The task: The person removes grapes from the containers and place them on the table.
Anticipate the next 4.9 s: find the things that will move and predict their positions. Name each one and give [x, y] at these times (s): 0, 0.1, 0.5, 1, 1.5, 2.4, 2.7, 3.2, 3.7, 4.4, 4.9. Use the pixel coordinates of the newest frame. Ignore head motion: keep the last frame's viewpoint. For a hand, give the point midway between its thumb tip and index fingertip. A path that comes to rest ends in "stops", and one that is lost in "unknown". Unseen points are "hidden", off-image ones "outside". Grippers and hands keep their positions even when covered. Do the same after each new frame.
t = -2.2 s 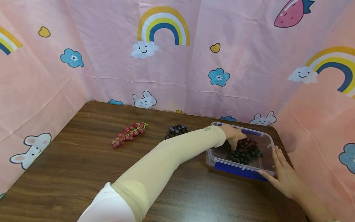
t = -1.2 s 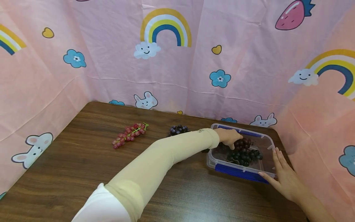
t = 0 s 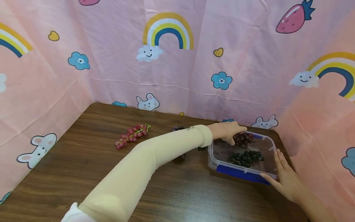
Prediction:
dark red grape bunch: [240, 139] [240, 139] [241, 141] [241, 137] [240, 136] [229, 142] [221, 144] [204, 149] [190, 153] [170, 158] [147, 162]
left hand: [234, 140] [233, 140] [234, 140] [234, 137] [233, 136] [220, 143] [212, 146] [195, 152] [181, 155] [161, 161] [140, 166]

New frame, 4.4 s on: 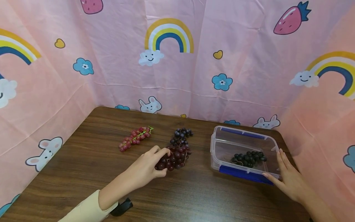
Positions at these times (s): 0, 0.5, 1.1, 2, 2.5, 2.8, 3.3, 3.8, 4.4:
dark red grape bunch: [172, 158] [150, 163] [137, 164] [129, 163] [131, 167] [127, 167] [126, 171] stops
left hand: [164, 162] [144, 166] [131, 169] [123, 167] [119, 167] [116, 167] [114, 168] [133, 178] [162, 181]

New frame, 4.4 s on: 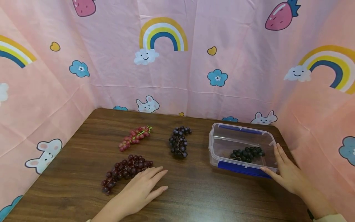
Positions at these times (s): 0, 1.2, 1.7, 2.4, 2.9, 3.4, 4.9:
left hand: [162, 178] [222, 160] [234, 153] [243, 149] [245, 146] [247, 153] unknown

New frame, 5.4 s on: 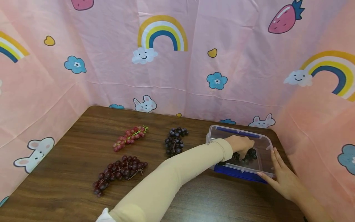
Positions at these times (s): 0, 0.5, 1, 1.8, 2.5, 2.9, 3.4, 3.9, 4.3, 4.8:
dark green-black grape bunch: [243, 154] [243, 151] [244, 147] [240, 144] [227, 143] [211, 148] [198, 161] [186, 171] [178, 177] [176, 176]
left hand: [241, 154] [242, 149] [242, 144] [234, 142] [220, 142] [205, 148] [190, 163] [179, 172] [173, 177] [170, 177]

